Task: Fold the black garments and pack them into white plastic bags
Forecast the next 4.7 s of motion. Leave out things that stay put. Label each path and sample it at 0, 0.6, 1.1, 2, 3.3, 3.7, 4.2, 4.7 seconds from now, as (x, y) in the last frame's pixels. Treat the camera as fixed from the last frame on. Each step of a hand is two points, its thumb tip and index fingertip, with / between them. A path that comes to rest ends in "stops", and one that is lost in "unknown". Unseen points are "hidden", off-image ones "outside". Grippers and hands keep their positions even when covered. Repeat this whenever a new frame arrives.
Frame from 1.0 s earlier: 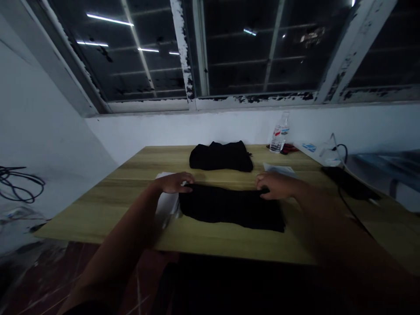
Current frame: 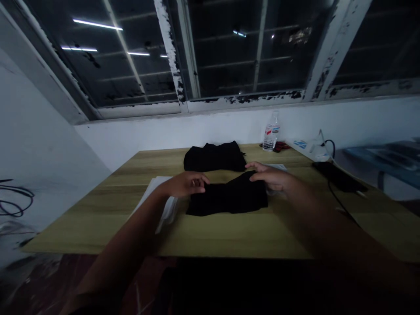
black socks (first pair): (228, 196) (210, 197) (228, 210) (224, 213) (224, 207) (223, 204) (224, 199) (221, 188)
white plastic bag (first): (155, 198) (165, 201) (178, 183) (218, 184) (206, 183) (206, 184) (205, 184) (215, 183)
left hand: (205, 190)/(209, 183) (183, 182)/(184, 181) (184, 187)/(184, 189) (205, 195)/(218, 190) (213, 194)/(221, 195) (217, 188)/(225, 186) (217, 188)/(226, 188) (215, 197)/(223, 184)
right hand: (249, 178)/(244, 168) (204, 203)/(197, 191) (225, 188)/(221, 186) (220, 200)/(215, 197) (227, 193)/(223, 189) (211, 223)/(211, 201) (219, 229)/(221, 215) (212, 210)/(213, 194)

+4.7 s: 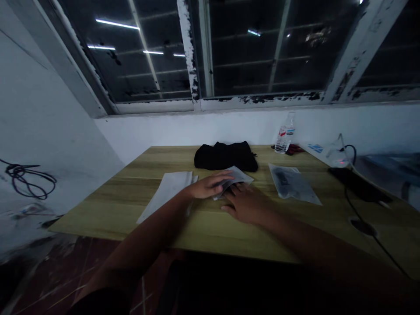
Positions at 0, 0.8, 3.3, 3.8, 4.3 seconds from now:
white plastic bag (first): (232, 179) (227, 179) (285, 169) (284, 166) (281, 159)
left hand: (226, 195)/(234, 183) (215, 184)/(215, 187) unknown
right hand: (222, 208)/(222, 192) (242, 184)/(242, 186) (282, 190)/(281, 179) (282, 184)/(281, 175) (259, 169)/(258, 171)

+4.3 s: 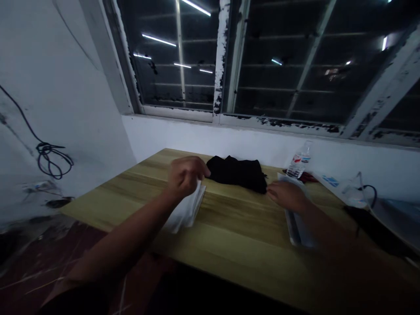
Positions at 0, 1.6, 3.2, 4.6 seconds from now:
black socks (second pair): (237, 172) (236, 225) (234, 205) (245, 228)
white plastic bag (second): (185, 206) (185, 206) (185, 206) (185, 193)
left hand: (202, 161)/(206, 174) (204, 195)/(202, 193) (200, 185)/(197, 181) (193, 187)/(188, 188)
right hand: (269, 192)/(267, 193) (268, 204)/(263, 200) (274, 202)/(271, 196) (245, 219)/(243, 225)

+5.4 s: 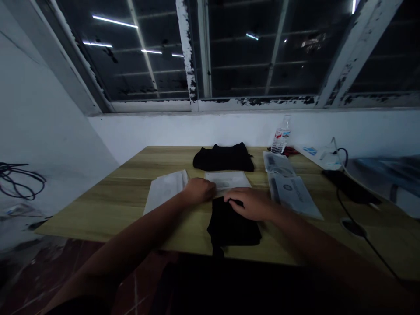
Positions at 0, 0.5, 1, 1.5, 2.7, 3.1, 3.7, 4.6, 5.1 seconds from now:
black socks (second pair): (233, 223) (229, 210) (233, 209) (223, 207) (229, 207) (226, 203) (220, 202) (217, 204) (219, 192)
white plastic bag (second): (227, 182) (228, 182) (223, 181) (217, 184) (213, 191) (214, 186) (216, 184) (218, 189) (222, 189)
left hand: (211, 193)/(210, 193) (217, 188)/(215, 196) (212, 199)/(218, 196) (211, 191)/(213, 196) (221, 194)/(228, 189) (219, 190)/(228, 182) (219, 193)/(231, 187) (222, 194)/(237, 190) (221, 184)/(227, 179)
right hand: (231, 202)/(223, 202) (228, 205)/(224, 196) (238, 197)/(230, 191) (227, 229)/(214, 209) (238, 225)/(219, 213) (221, 225)/(213, 200) (218, 214)/(213, 198) (216, 221)/(219, 205) (222, 220)/(216, 208)

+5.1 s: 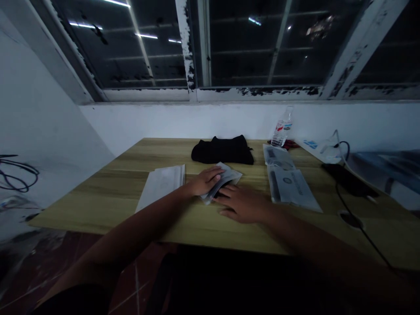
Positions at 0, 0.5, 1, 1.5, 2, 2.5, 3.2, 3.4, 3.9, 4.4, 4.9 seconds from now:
black socks (second pair): (219, 185) (223, 184) (225, 181) (227, 179) (225, 177) (221, 175) hidden hidden hidden hidden hidden
white plastic bag (second): (221, 181) (224, 179) (232, 176) (233, 176) (236, 176) (231, 175) (288, 157) (289, 157) (293, 158) stops
black socks (third pair): (222, 151) (222, 151) (222, 151) (222, 151) (222, 151) (222, 151) (222, 151) (222, 151) (222, 151) (223, 150) (224, 165)
left hand: (220, 177)/(226, 171) (211, 203)/(225, 177) (217, 194)/(227, 176) (219, 188)/(215, 185) (218, 187)/(215, 190) (198, 160)/(195, 162) (207, 174)/(207, 166) (207, 175)/(207, 166) (203, 170)/(203, 162) (203, 171)/(202, 163) (178, 155)/(182, 161)
right hand: (220, 212)/(215, 200) (227, 194)/(223, 192) (225, 199)/(219, 188) (225, 189)/(222, 184) (231, 180)/(229, 182) (244, 172)/(243, 167) (271, 161)/(273, 158) (270, 164)/(270, 165) (251, 175)/(247, 169) (251, 174)/(248, 165) (278, 149)/(272, 163)

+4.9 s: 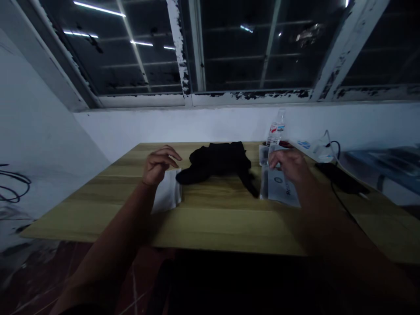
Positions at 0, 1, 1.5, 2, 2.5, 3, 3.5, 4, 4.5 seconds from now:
black socks (third pair): (220, 168) (220, 189) (220, 189) (220, 198) (222, 187) (221, 188) (218, 189) (215, 192) (237, 191)
left hand: (173, 159)/(178, 165) (196, 171)/(195, 172) (181, 170)/(181, 169) (185, 190)/(184, 185) (184, 180)/(183, 177) (184, 176)/(180, 175) (177, 184)/(181, 175) (179, 173)/(173, 182) (215, 195)/(224, 185)
right hand: (271, 151)/(266, 164) (247, 171)/(240, 161) (256, 169)/(251, 167) (251, 190)/(249, 185) (248, 183)/(247, 178) (251, 193)/(248, 194) (250, 179)/(249, 175) (249, 191)/(240, 170) (251, 175)/(248, 158)

